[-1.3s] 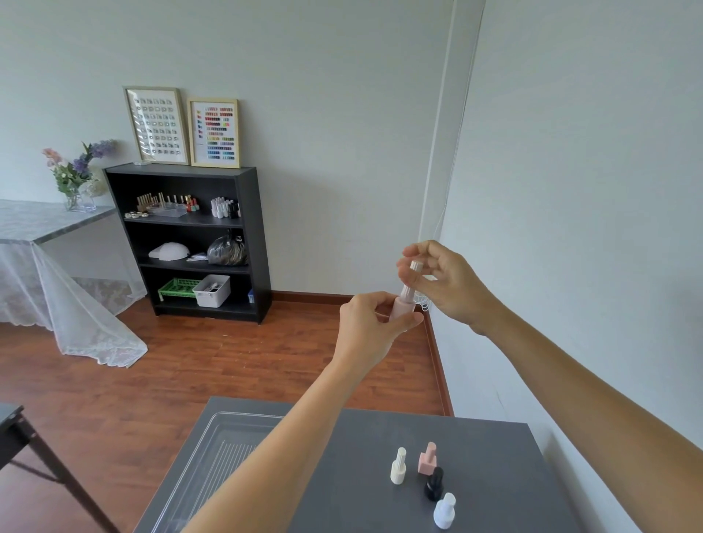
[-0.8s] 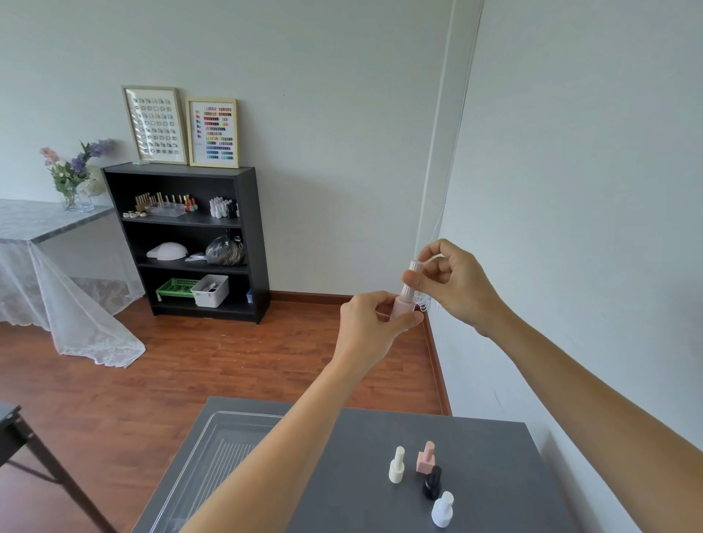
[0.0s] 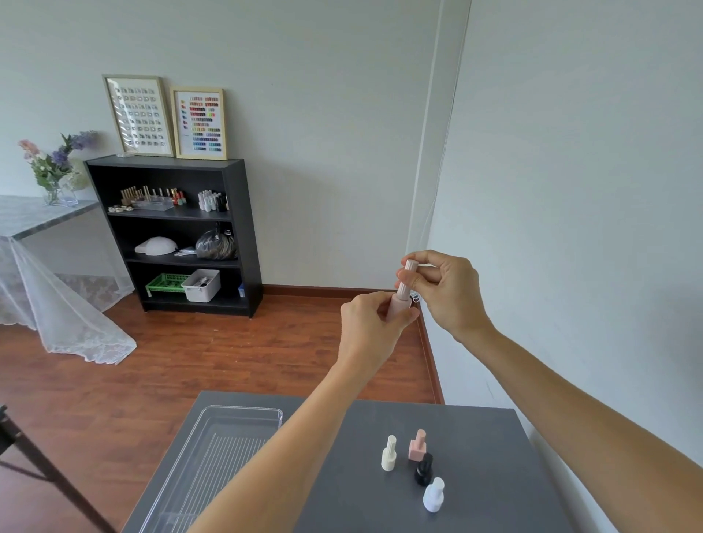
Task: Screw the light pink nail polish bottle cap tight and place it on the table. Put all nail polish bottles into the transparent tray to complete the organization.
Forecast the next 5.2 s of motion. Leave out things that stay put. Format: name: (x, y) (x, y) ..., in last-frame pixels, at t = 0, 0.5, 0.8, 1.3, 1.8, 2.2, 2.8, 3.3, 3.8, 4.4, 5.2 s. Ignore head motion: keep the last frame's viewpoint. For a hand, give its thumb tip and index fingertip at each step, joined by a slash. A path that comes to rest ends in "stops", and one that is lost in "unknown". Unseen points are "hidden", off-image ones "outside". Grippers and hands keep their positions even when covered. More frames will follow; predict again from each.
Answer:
light pink nail polish bottle: (401, 300) (429, 363) (444, 389) (419, 388) (297, 401) (259, 423) (269, 422) stops
cream nail polish bottle: (389, 455) (389, 455) (384, 449) (378, 439) (252, 413) (231, 416) (252, 421) (256, 420) stops
square salmon pink nail polish bottle: (417, 447) (417, 447) (417, 447) (417, 447) (417, 447) (417, 447) (417, 447) (417, 447) (417, 447) (416, 447) (260, 410)
black nail polish bottle: (424, 471) (424, 471) (424, 471) (424, 471) (424, 471) (424, 471) (424, 471) (424, 471) (424, 471) (402, 470) (214, 429)
left hand: (414, 307)/(407, 309) (423, 408)/(406, 362) (389, 446)/(395, 430) (367, 431)/(369, 434) (245, 406)/(247, 405) (228, 414)/(234, 413) (250, 417)/(256, 416) (293, 390)/(290, 371) (417, 457)/(426, 445) (398, 460)/(398, 457) (207, 427)/(208, 417)
right hand: (400, 270)/(400, 264) (429, 335)/(433, 332) (451, 371)/(453, 368) (423, 371)/(423, 364) (300, 388)/(300, 380) (265, 413)/(260, 408) (271, 415)/(267, 410) (325, 406)/(320, 399) (451, 429)/(431, 421) (426, 444)/(415, 440) (268, 400)/(264, 397)

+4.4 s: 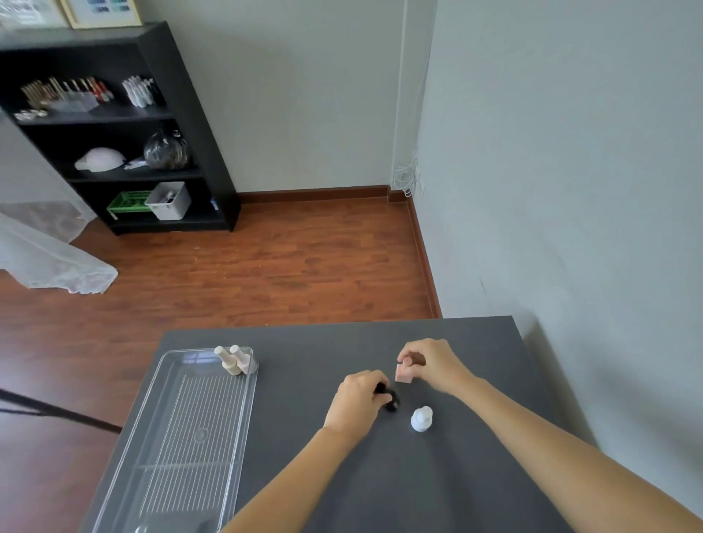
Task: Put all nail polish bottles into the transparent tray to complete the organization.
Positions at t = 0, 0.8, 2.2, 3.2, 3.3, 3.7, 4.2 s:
square salmon pink nail polish bottle: (404, 371) (218, 361) (214, 362) (214, 362) (214, 362) (214, 362) hidden
black nail polish bottle: (389, 399) (167, 388) (200, 366) (200, 366) (200, 366) (200, 366) hidden
white nail polish bottle: (422, 419) (422, 419) (422, 419) (405, 421) (376, 418) (188, 391) (169, 373)
left hand: (383, 393)/(383, 388) (154, 390)/(153, 380) (184, 371)/(184, 346) (190, 471)/(186, 445) stops
right hand: (415, 371)/(403, 368) (223, 353)/(217, 349) (208, 350)/(209, 330) (420, 420)/(410, 410) (389, 413)/(382, 404) (199, 382)/(193, 373) (172, 363)/(169, 357)

